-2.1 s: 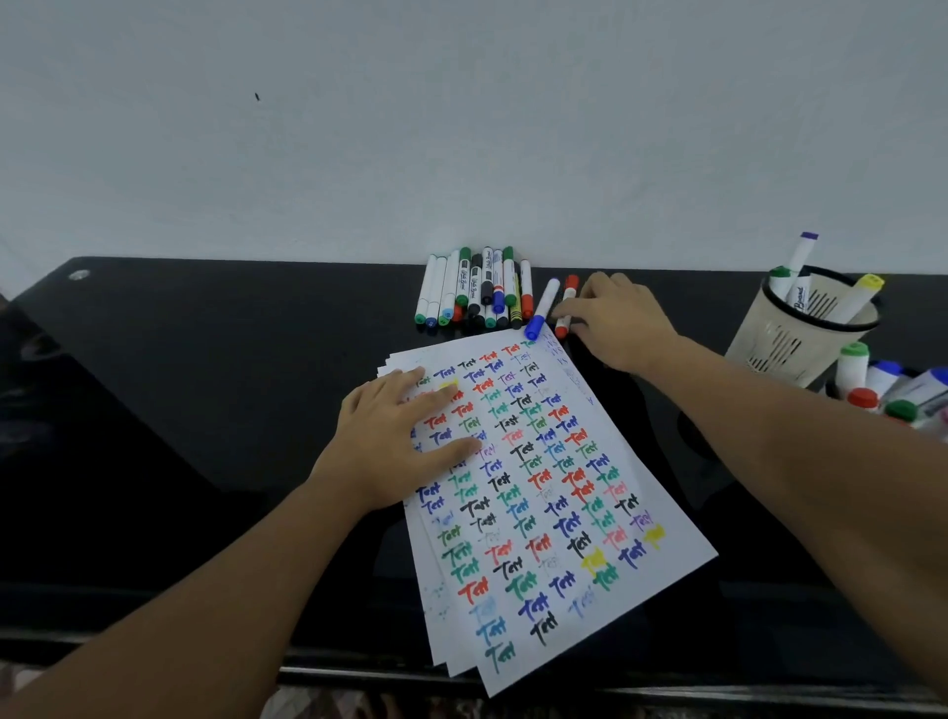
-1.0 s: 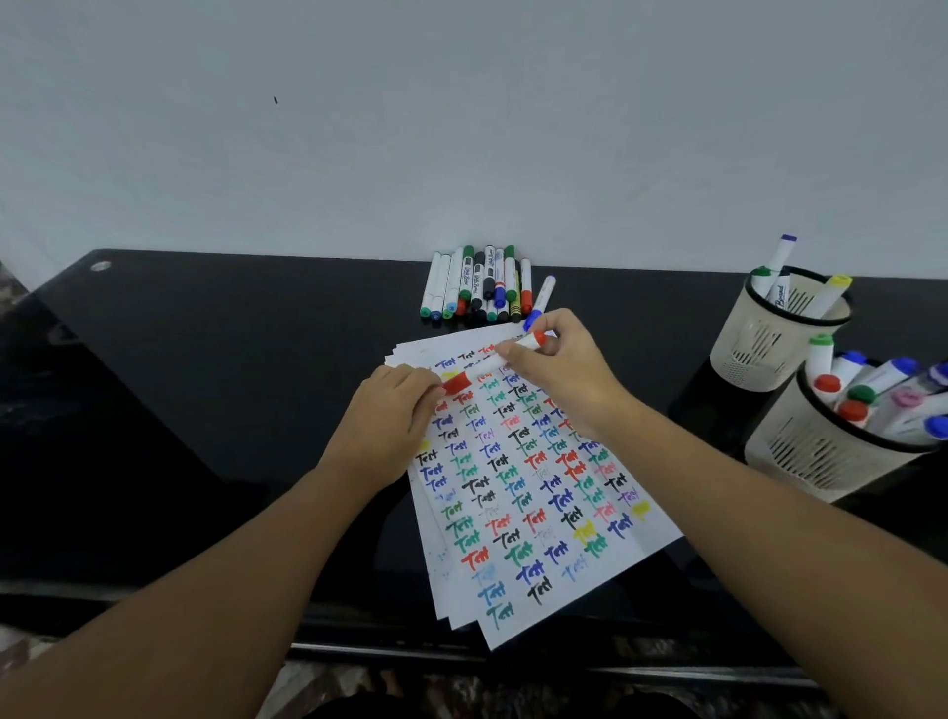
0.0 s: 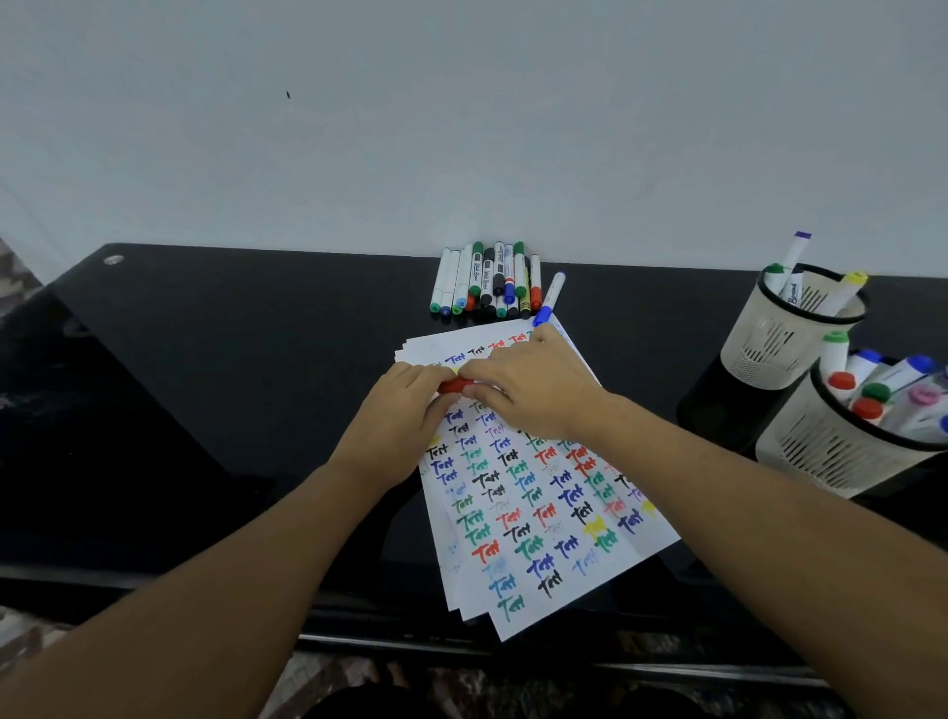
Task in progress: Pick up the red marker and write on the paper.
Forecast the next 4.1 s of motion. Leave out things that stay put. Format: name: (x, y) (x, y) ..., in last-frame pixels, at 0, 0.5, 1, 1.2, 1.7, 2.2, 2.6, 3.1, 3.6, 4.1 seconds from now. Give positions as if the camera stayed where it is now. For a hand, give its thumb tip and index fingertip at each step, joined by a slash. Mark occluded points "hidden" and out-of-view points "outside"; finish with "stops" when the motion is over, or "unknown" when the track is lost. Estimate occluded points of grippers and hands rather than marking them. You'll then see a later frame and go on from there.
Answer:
white marker with red end: (483, 384) (487, 386) (479, 386) (484, 389) (545, 372) (606, 313) (586, 327) (590, 327) stops
left hand: (452, 395)/(454, 375) (452, 397)/(455, 380) (451, 398)/(451, 380) (454, 399)/(454, 382) (454, 390)/(437, 342) (469, 398)/(453, 346) (470, 402)/(455, 357) stops
right hand: (464, 378)/(469, 380) (463, 386)/(477, 380) (465, 387)/(471, 387) (471, 389)/(473, 386) (555, 355)/(524, 339) (584, 308)/(572, 332) (562, 323)/(564, 325) (562, 321)/(557, 352) (567, 323)/(564, 348) (568, 321)/(565, 348)

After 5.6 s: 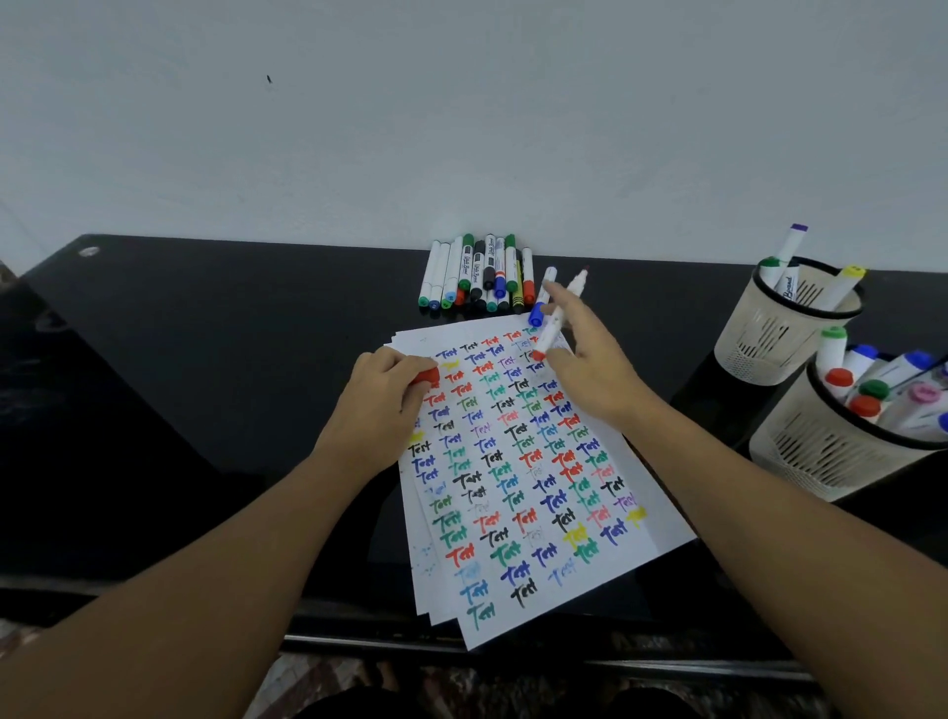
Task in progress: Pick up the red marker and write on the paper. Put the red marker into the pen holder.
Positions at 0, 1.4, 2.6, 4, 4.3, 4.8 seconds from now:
white marker with red end: (558, 316) (481, 373) (517, 381) (769, 223) (844, 231) (781, 283)
red marker cap: (430, 377) (435, 375) (491, 359) (733, 263) (810, 277) hidden
left hand: (424, 381)/(431, 356) (422, 385)/(434, 364) (464, 408)/(437, 364) (511, 450)/(494, 384) stops
right hand: (553, 348)/(540, 285) (473, 372)/(468, 363) (501, 378)/(473, 330) (777, 211)/(783, 221) (850, 224)/(860, 239) (817, 240)/(837, 231)

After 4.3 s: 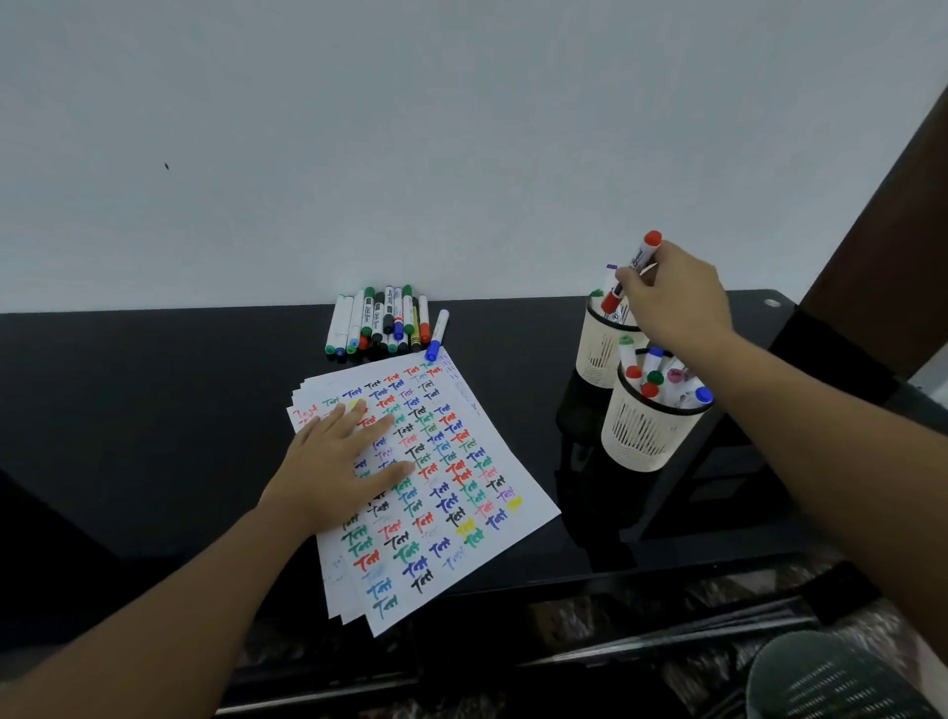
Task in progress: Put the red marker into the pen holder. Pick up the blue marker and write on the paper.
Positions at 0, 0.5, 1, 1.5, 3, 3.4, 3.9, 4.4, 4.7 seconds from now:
white marker with red end: (634, 268) (604, 308) stops
white marker with blue end: (438, 334) (438, 334) (438, 334) (437, 331) (402, 395) (392, 415) (454, 404) (475, 341) (485, 360)
blue marker cap: (432, 351) (432, 351) (432, 351) (431, 354) (386, 394) (365, 419) (352, 419) stops
left hand: (407, 465)/(393, 414) (407, 465)/(392, 414) (398, 454)/(377, 405) (375, 446)/(363, 406) (362, 427)/(347, 385) (346, 429)/(354, 401) (340, 426)/(338, 393) (348, 426)/(346, 397) (350, 425)/(347, 400)
right hand: (624, 264)/(636, 274) (608, 277)/(622, 269) (492, 317)/(497, 322) (461, 369)/(427, 344) (387, 392)/(389, 385) (361, 423)/(362, 415) (440, 364)/(411, 370) (452, 347)/(446, 364) (454, 363)/(456, 370)

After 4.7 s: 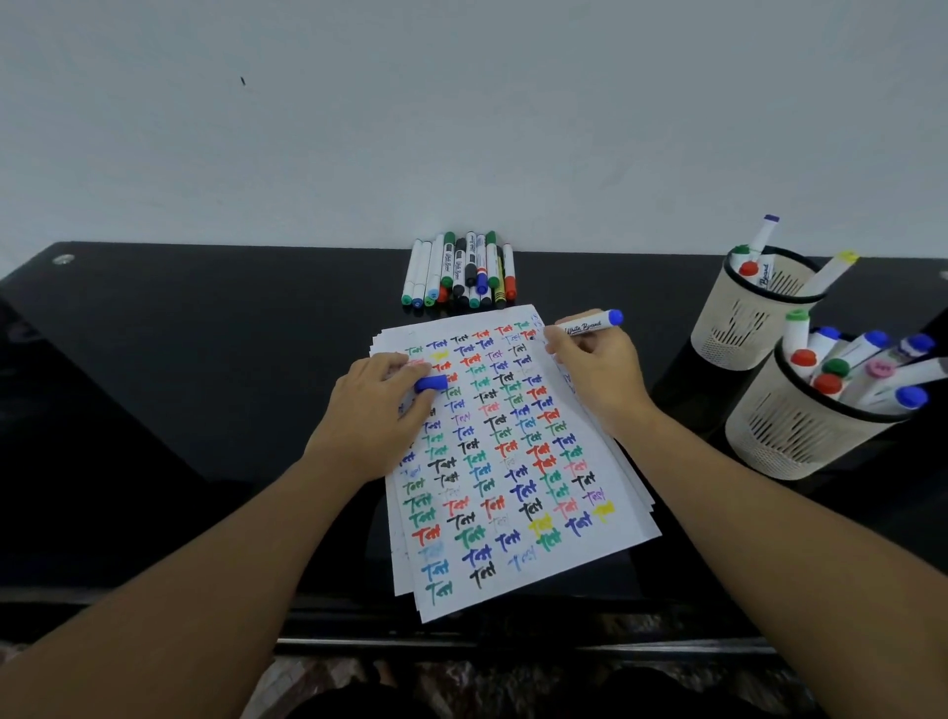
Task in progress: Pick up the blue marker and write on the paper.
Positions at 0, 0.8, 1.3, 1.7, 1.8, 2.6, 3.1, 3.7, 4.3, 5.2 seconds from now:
white marker with blue end: (584, 325) (577, 327) (581, 327) (582, 327) (579, 328) (581, 328) (563, 336) (506, 376) (477, 377) (513, 370)
blue marker cap: (432, 384) (431, 384) (432, 384) (432, 383) (432, 383) (432, 384) (430, 381) (427, 376) (433, 382) (492, 354)
left hand: (430, 388)/(426, 358) (429, 389)/(427, 359) (430, 389)/(427, 359) (431, 389)/(427, 358) (431, 389)/(427, 358) (430, 388)/(428, 358) (422, 386)/(422, 364) (415, 383)/(418, 357) (419, 394)/(424, 369) (454, 411)/(427, 368)
right hand: (550, 326)/(551, 335) (545, 331)/(549, 344) (552, 331)/(554, 346) (554, 331)/(556, 348) (552, 332)/(555, 348) (554, 331)/(555, 349) (553, 346)/(543, 303) (499, 385)/(489, 356) (453, 374)/(452, 352) (502, 369)/(473, 330)

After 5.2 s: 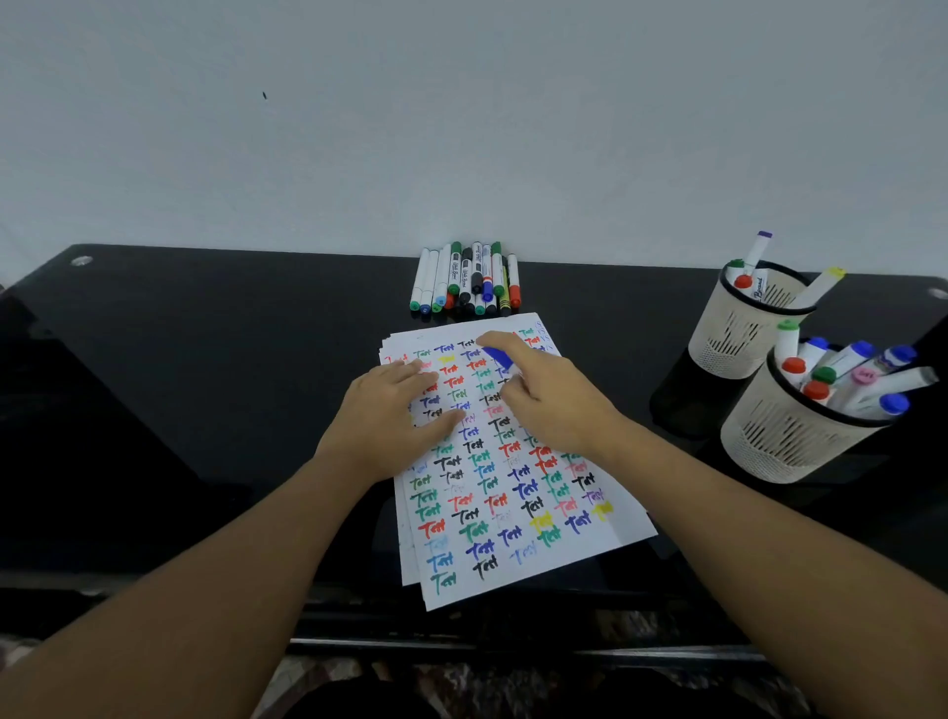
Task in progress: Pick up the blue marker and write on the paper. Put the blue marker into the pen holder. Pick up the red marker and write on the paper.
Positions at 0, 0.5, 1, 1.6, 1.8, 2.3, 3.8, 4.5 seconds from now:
white marker with blue end: (517, 374) (535, 351) (607, 306) (790, 231) (795, 236) hidden (733, 277) (733, 277)
blue marker cap: (498, 357) (538, 342) (582, 326) (752, 274) (757, 279) hidden hidden hidden
white marker with red end: (514, 280) (514, 280) (514, 280) (514, 280) (514, 280) (514, 280) (521, 278) (506, 314)
red marker cap: (515, 297) (515, 297) (515, 297) (515, 297) (515, 297) (515, 297) (524, 304) (540, 300)
right hand: (507, 372)/(480, 335) (532, 353)/(536, 338) (595, 312)/(605, 307) (773, 236)/(793, 259) (772, 243)/(792, 264) (748, 250)/(768, 246) (536, 304)/(514, 295) (540, 298)/(534, 287)

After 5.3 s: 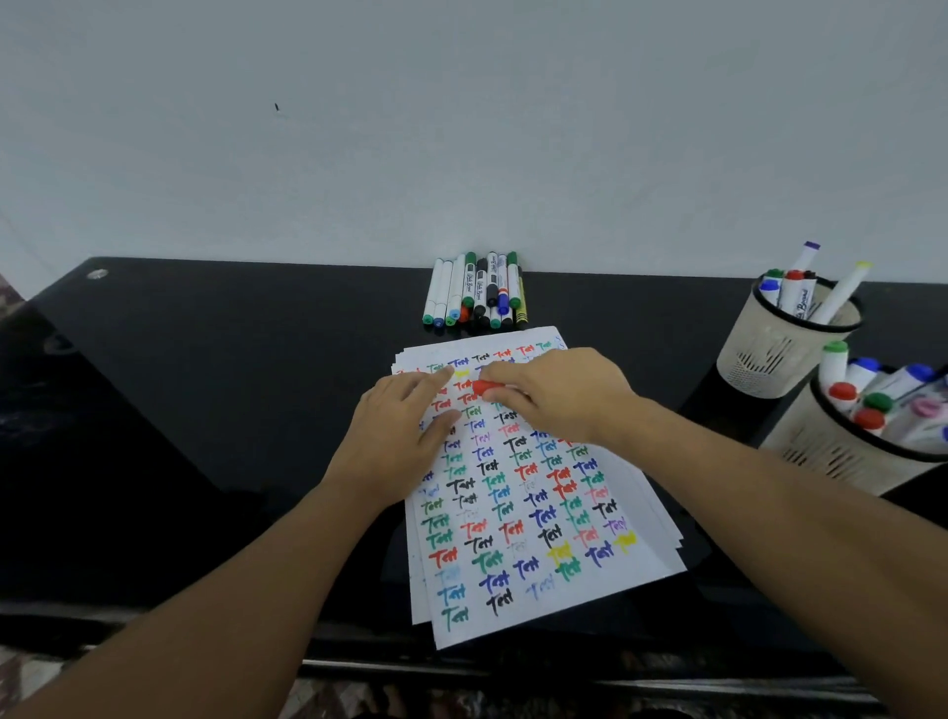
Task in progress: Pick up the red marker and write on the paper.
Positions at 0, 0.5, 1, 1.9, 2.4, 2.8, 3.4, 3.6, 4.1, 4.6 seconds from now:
white marker with red end: (501, 387) (497, 403) (556, 381) (612, 360) (606, 362) (615, 362) (612, 362) (612, 362) (615, 361) (619, 365)
red marker cap: (486, 387) (469, 403) (450, 395) stops
left hand: (453, 409)/(447, 362) (450, 414)/(456, 383) (453, 408)/(446, 360) (463, 415)/(457, 368) (464, 416)/(458, 369) (464, 415)/(457, 369) (464, 415)/(456, 370) (463, 415)/(456, 370) (464, 415)/(456, 367) (441, 408)/(444, 385)
right hand: (483, 386)/(478, 366) (466, 409)/(477, 399) (562, 370)/(538, 346) (580, 357)/(577, 373) (576, 363)/(577, 382) (582, 361)/(584, 384) (584, 363)/(586, 378) (585, 364)/(587, 380) (589, 362)/(590, 378) (600, 358)/(589, 353)

